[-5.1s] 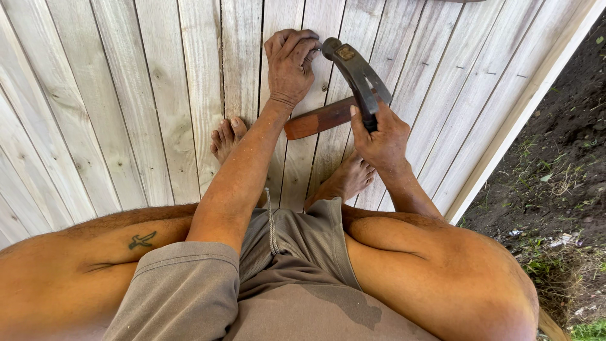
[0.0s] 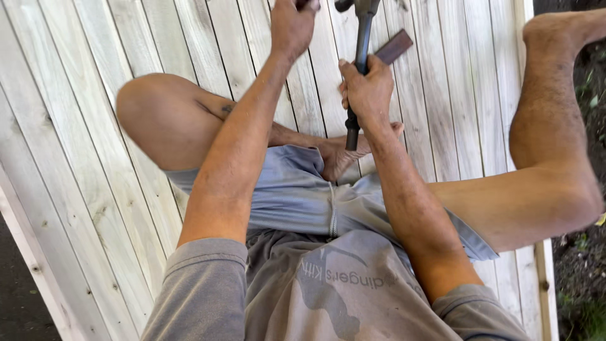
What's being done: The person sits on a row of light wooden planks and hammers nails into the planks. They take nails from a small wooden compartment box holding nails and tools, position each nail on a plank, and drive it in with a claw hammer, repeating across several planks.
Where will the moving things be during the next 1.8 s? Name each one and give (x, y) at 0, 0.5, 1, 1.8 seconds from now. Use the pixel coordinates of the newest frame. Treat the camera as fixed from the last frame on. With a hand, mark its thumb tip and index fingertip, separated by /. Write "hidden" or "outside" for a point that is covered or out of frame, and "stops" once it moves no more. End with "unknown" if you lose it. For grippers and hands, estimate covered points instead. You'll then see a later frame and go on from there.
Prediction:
claw hammer: (363, 45) (361, 45) (357, 59) (355, 32)
small metal nail: hidden (304, 29) (319, 37) (322, 39)
left hand: outside (302, 32)/(302, 27) (317, 42)/(318, 33) (317, 47)/(318, 36)
right hand: (343, 62)/(348, 72) (347, 72)/(355, 75) (355, 80)/(367, 82) (351, 58)/(363, 60)

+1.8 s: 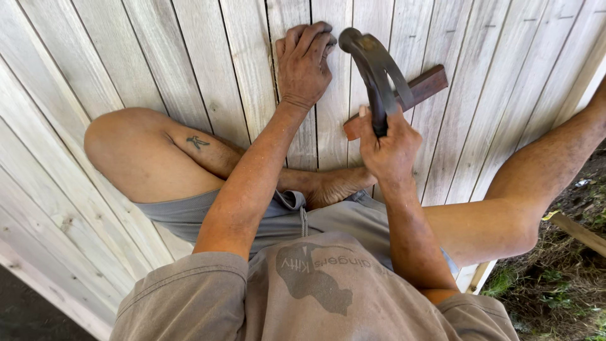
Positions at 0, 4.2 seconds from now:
claw hammer: (375, 76) (300, 70)
left hand: (324, 51)/(328, 38) outside
right hand: (362, 112)/(377, 115) (300, 99)/(316, 104)

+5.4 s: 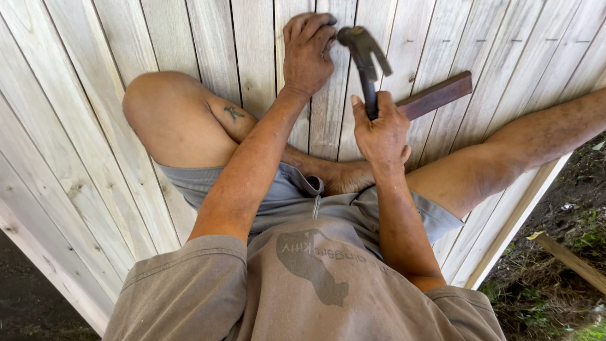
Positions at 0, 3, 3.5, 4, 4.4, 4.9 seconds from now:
claw hammer: (365, 68) (323, 54) (323, 53) (328, 53) (345, 75) (346, 76)
right hand: (354, 100)/(370, 114) (326, 79)/(336, 81) (327, 79)/(336, 81) (326, 81)/(339, 89) (340, 102)/(352, 108) (339, 104)/(352, 111)

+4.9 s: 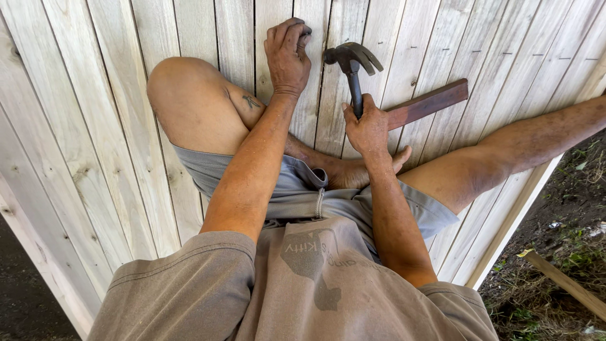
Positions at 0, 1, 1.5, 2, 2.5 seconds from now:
claw hammer: (353, 78) (352, 53) (342, 52) (325, 74) (307, 97)
left hand: (306, 36)/(307, 29) (308, 39)/(311, 32) (308, 39)/(311, 31) (290, 37)/(285, 16) (352, 135)/(368, 74)
right hand: (345, 104)/(357, 111) (341, 87)/(354, 91) (335, 83)/(350, 92) (327, 96)/(346, 88) (339, 139)/(347, 68)

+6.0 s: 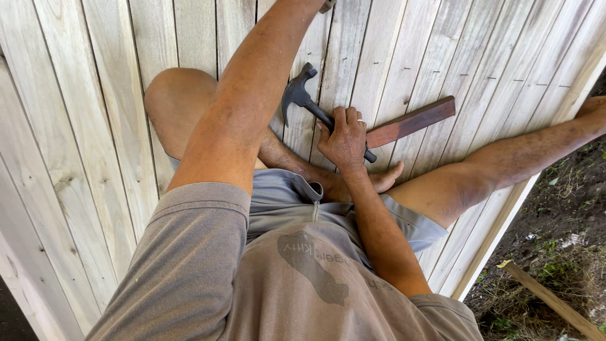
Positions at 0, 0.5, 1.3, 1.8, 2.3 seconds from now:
claw hammer: (314, 108) (313, 105) (325, 107) (325, 93) (302, 70)
small metal nail: hidden hidden (239, 44) (272, 46) (274, 46)
right hand: (321, 126)/(334, 118) (321, 123)/(333, 115) (331, 129)/(349, 129) (326, 122)/(345, 126) (310, 97)/(323, 105)

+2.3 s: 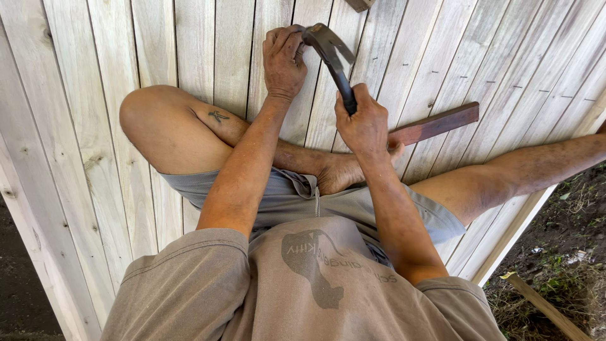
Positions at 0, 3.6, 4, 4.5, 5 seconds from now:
claw hammer: (334, 66) (332, 80) (243, 40) (165, 17) outside
left hand: (304, 44)/(306, 35) outside outside outside outside
right hand: (340, 94)/(352, 102) (334, 100)/(345, 101) (252, 69)/(271, 72) (179, 42)/(200, 40) (115, 23)/(138, 16)

